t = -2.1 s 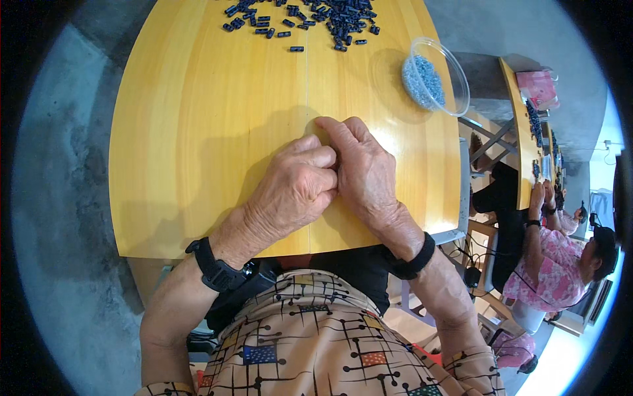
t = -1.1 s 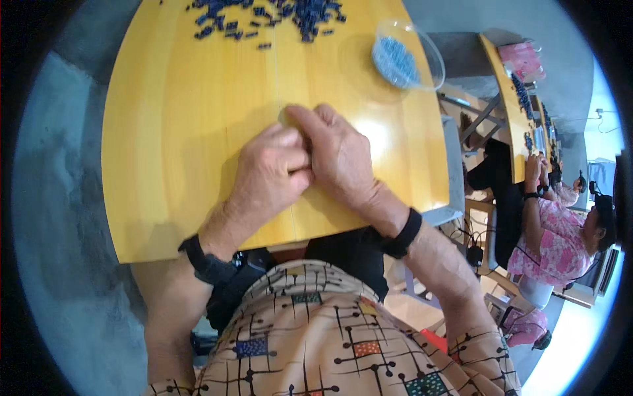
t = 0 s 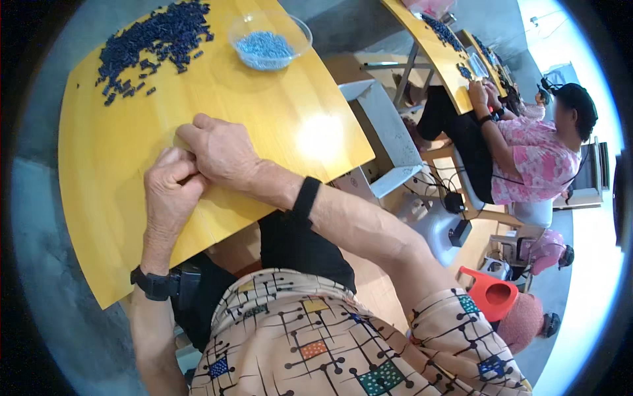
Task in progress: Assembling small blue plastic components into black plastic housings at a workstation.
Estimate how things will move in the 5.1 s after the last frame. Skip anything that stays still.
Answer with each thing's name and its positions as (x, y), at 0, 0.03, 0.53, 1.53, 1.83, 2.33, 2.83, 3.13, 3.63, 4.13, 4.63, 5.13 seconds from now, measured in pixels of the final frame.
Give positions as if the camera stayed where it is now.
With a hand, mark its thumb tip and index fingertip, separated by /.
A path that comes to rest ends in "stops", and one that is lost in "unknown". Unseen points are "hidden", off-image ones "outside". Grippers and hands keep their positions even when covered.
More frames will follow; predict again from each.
dark plastic cord-lock assembly: hidden hidden (195, 160) (278, 156) (407, 121) hidden hidden hidden hidden hidden hidden hidden
small dark plastic plunger: hidden hidden hidden hidden hidden hidden hidden hidden (144, 67) (152, 74) (160, 82) hidden
left hand: (204, 175)/(201, 169) (204, 175)/(200, 168) (199, 168)/(202, 172) (178, 181)/(185, 185) (123, 119)/(123, 107) (154, 95)/(151, 87) (152, 92)/(150, 90) (160, 90)/(159, 88) (167, 93)/(164, 92) (164, 92)/(162, 90) (154, 86)/(153, 88) (155, 91)/(153, 91)
right hand: (191, 148)/(191, 138) (191, 146)/(190, 135) (201, 184)/(193, 156) (280, 170)/(274, 143) (404, 133)/(407, 118) (405, 128)/(403, 112) (220, 101)/(210, 84) (194, 74)/(190, 65) (168, 61)/(165, 60) (169, 76)/(168, 73) (179, 75)/(178, 73) (206, 95)/(206, 90)

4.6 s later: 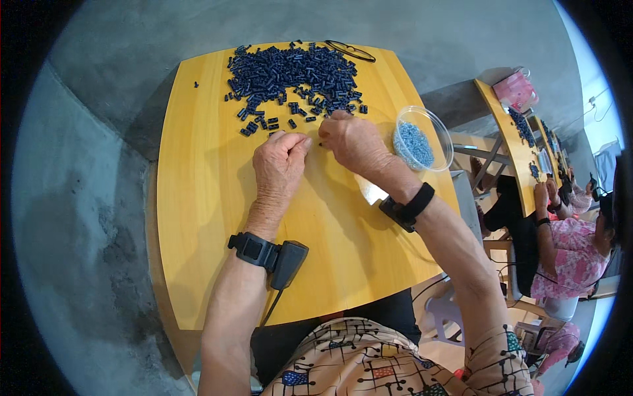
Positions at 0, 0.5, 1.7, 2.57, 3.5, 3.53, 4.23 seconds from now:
dark plastic housing: hidden hidden hidden hidden (380, 222) (380, 225) (381, 260)
small dark plastic plunger: (321, 145) hidden (356, 169) stops
small bluish metal spring: hidden hidden hidden hidden (390, 227) (390, 228) (386, 258)
left hand: (307, 141)/(304, 141) (306, 145)/(302, 143) (345, 172)/(345, 170) (340, 171)/(342, 169) (372, 221)/(378, 216) (372, 223)/(378, 218) (376, 266)/(380, 252)
right hand: (331, 139)/(329, 135) (355, 171)/(356, 166) (422, 138)/(421, 137) (433, 125)/(427, 129) (401, 222)/(392, 219) (400, 224)/(391, 221) (396, 252)/(387, 249)

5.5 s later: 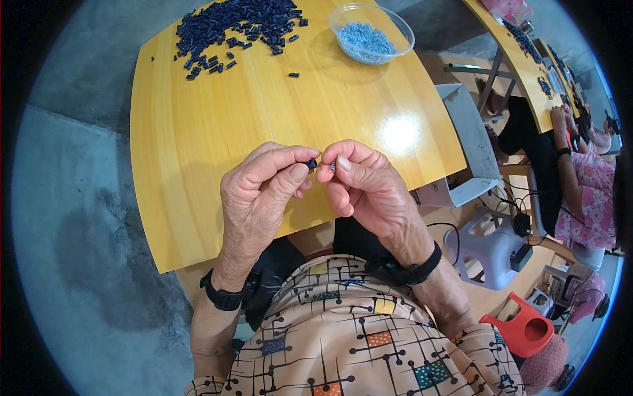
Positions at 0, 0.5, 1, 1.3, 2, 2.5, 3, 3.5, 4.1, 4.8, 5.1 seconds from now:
dark plastic housing: (311, 164) (322, 168) (329, 174) (327, 176) (325, 184) (322, 190) (319, 194) (313, 197) (310, 199) stops
left hand: (305, 169)/(312, 155) (319, 178)/(321, 159) (327, 182)/(324, 167) (324, 182)/(320, 170) (321, 186)/(316, 174) (315, 193)/(312, 183) (313, 198)/(310, 187) (312, 202)/(305, 188) (309, 204)/(298, 192) stops
right hand: (346, 156)/(327, 159) (348, 156)/(331, 155) (348, 160)/(329, 156) (344, 164)/(328, 159) (339, 175)/(324, 161) (335, 185)/(320, 168) (326, 188)/(311, 175) (324, 182)/(308, 176) (320, 189)/(305, 184) (326, 187)/(309, 184) (322, 192)/(307, 187)

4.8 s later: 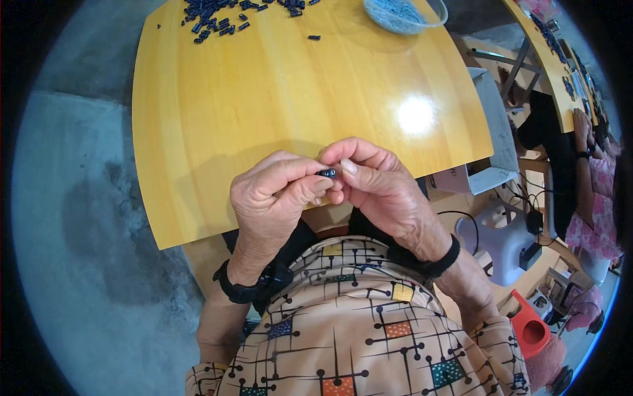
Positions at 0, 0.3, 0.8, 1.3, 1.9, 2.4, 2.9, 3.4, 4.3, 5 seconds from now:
dark plastic housing: (327, 173) (326, 174) (323, 183) (322, 182) (324, 186) (321, 188) (318, 187) (316, 185) (281, 166) (285, 181)
small dark plastic plunger: (315, 38) (315, 38) (315, 38) (315, 38) (315, 38) (315, 38) (315, 38) (315, 38) (315, 38) (317, 166)
left hand: (328, 178)/(323, 165) (326, 179)/(321, 165) (328, 186)/(321, 172) (321, 187)/(312, 174) stops
right hand: (349, 160)/(329, 156) (344, 165)/(326, 159) (333, 181)/(322, 166) (335, 179)/(319, 167) (334, 182)/(320, 167) (332, 186)/(318, 171) (331, 183)/(316, 171) (323, 182)/(311, 169) (332, 41)/(334, 33) (332, 158)/(330, 155)

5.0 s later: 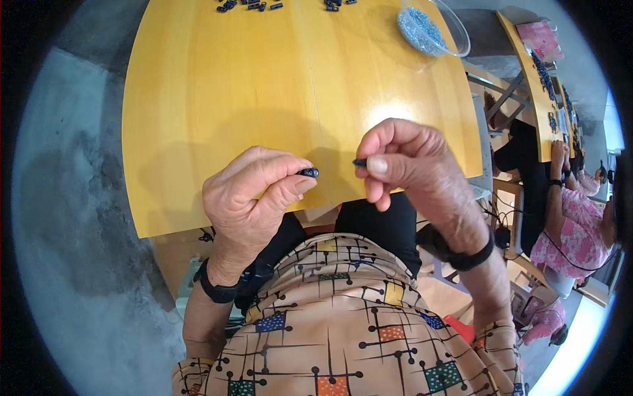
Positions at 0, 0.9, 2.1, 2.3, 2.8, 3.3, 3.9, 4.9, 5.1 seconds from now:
dark plastic housing: (310, 172) (333, 205) (333, 215) (331, 215) (329, 226) (327, 267) (328, 290) stops
small dark plastic plunger: (360, 162) (354, 212) (350, 219) (347, 220) (342, 230) (340, 268) (340, 291) stops
left hand: (310, 177)/(298, 162) (332, 211)/(321, 195) (332, 223)/(321, 208) (331, 223)/(318, 209) (331, 235)/(317, 218) (328, 276)/(316, 260) (324, 299)/(316, 286) (321, 296)/(323, 284) (323, 297)/(325, 284)
right hand: (369, 157)/(362, 153) (358, 207)/(352, 196) (351, 226)/(355, 210) (351, 226)/(354, 211) (350, 232)/(351, 220) (342, 278)/(341, 259) (341, 299)/(340, 283) stops

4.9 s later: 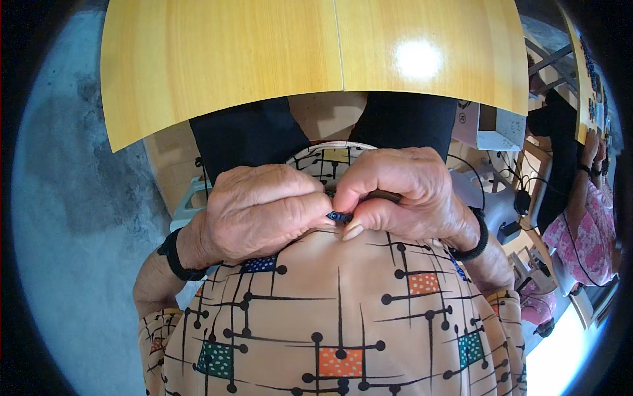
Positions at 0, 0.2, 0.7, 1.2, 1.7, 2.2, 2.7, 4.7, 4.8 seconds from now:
dark plastic housing: (333, 216) (336, 217) (340, 222) (341, 227) (342, 220) (343, 210) (346, 204) (361, 44) (361, 42)
left hand: (320, 222)/(325, 205) (323, 223)/(327, 206) (330, 233)/(332, 214) (328, 235)/(332, 215) (325, 227)/(334, 211) (314, 220)/(330, 203) (322, 213)/(339, 193) (369, 66)/(354, 13) (369, 66)/(353, 11)
right hand: (346, 235)/(347, 204) (349, 236)/(348, 202) (349, 242)/(353, 208) (348, 250)/(345, 203) (347, 246)/(329, 197) (348, 244)/(324, 195) (348, 234)/(319, 184) (352, 55)/(354, 20) (352, 54)/(354, 19)

